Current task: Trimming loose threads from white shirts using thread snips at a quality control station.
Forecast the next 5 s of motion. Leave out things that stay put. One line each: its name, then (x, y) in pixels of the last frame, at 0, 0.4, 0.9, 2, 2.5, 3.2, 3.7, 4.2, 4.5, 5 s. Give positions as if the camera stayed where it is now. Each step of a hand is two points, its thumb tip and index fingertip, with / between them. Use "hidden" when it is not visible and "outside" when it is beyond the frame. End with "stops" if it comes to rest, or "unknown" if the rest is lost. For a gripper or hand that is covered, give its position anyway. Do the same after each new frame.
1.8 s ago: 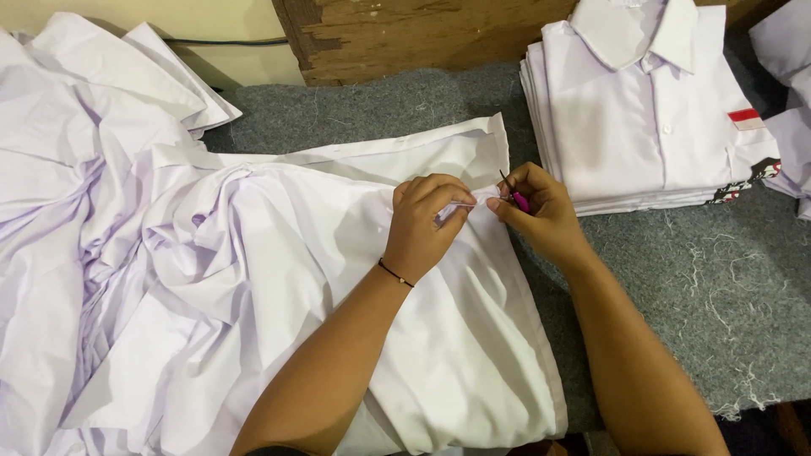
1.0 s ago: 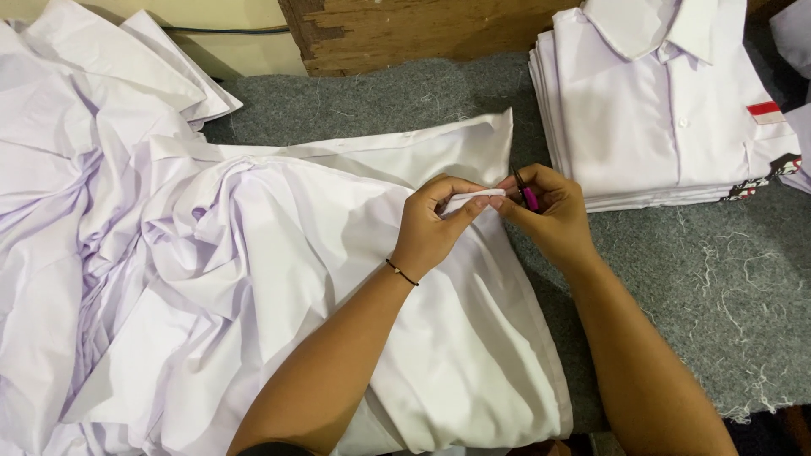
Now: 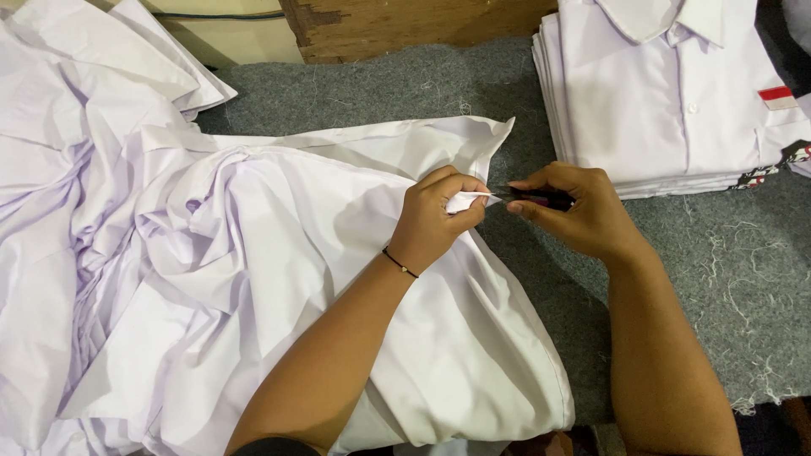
left hand: (482, 198)/(485, 192) (483, 200)/(486, 193) (485, 200)/(486, 197) (484, 198)/(478, 213) (485, 198)/(477, 213) (486, 203)/(484, 210) (477, 202)/(487, 201) (473, 201)/(484, 205) (476, 200)/(484, 214) (476, 202)/(486, 213)
right hand: (513, 205)/(516, 185) (513, 210)/(515, 192) (513, 207)/(513, 195) (516, 208)/(518, 191) (519, 203)/(520, 177) (501, 203)/(502, 203) (508, 182)/(509, 183) (527, 191)/(523, 183) (506, 206)/(504, 190) (509, 199)/(506, 197)

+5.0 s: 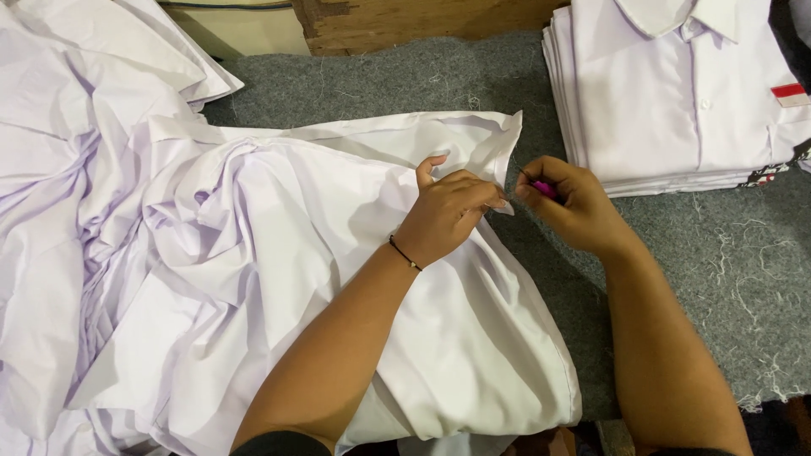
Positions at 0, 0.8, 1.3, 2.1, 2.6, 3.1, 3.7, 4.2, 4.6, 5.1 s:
pink and black thread snips: (542, 187) (575, 164) (553, 163) (593, 146) (573, 160) (553, 176) (566, 176) (535, 199) (491, 230) (545, 188)
unfolded white shirt: (383, 266) (383, 268) (383, 269) (382, 269) (384, 270) (386, 266) (385, 266) (374, 266) (363, 267) (378, 280)
left hand: (487, 196)/(497, 207) (499, 223)/(503, 222) (497, 230)/(498, 229) (496, 239)/(499, 236) (497, 240)/(501, 234) (474, 165)/(463, 162) (466, 156)/(459, 159) (417, 132)/(414, 135) (343, 109)/(338, 117) (395, 126)/(368, 97)
right hand: (520, 194)/(517, 192) (557, 153)/(569, 144) (528, 164)/(530, 186) (564, 132)/(559, 168) (543, 152)/(549, 174) (513, 171)/(530, 192) (511, 182)/(545, 192) (487, 226)/(521, 216) (466, 273)/(480, 254) (501, 217)/(528, 205)

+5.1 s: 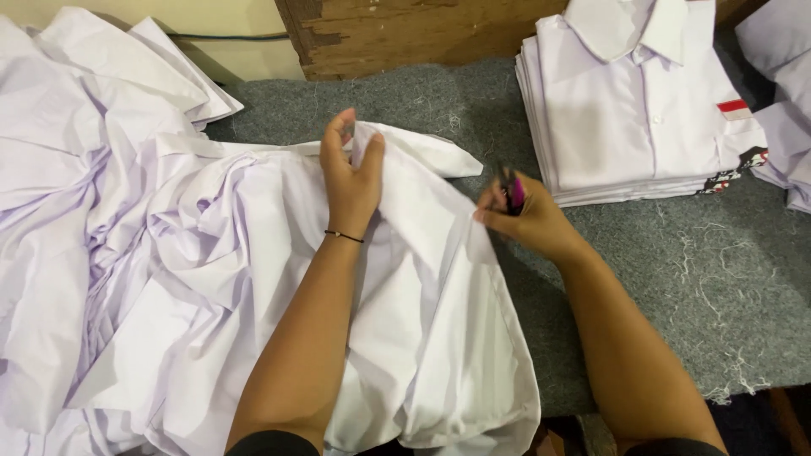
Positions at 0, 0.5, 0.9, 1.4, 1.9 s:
pink and black thread snips: (513, 191) (531, 189) (518, 262) (569, 289) (576, 300)
unfolded white shirt: (365, 279) (371, 295) (372, 309) (336, 351) (330, 350)
left hand: (379, 139)/(355, 114) (463, 242)/(460, 205) (323, 333)/(336, 309) (210, 422)/(199, 370) (183, 417)/(198, 399)
right hand: (476, 219)/(499, 207) (493, 191)/(512, 204) (486, 269)/(513, 255) (561, 293)/(581, 273) (506, 329)/(513, 320)

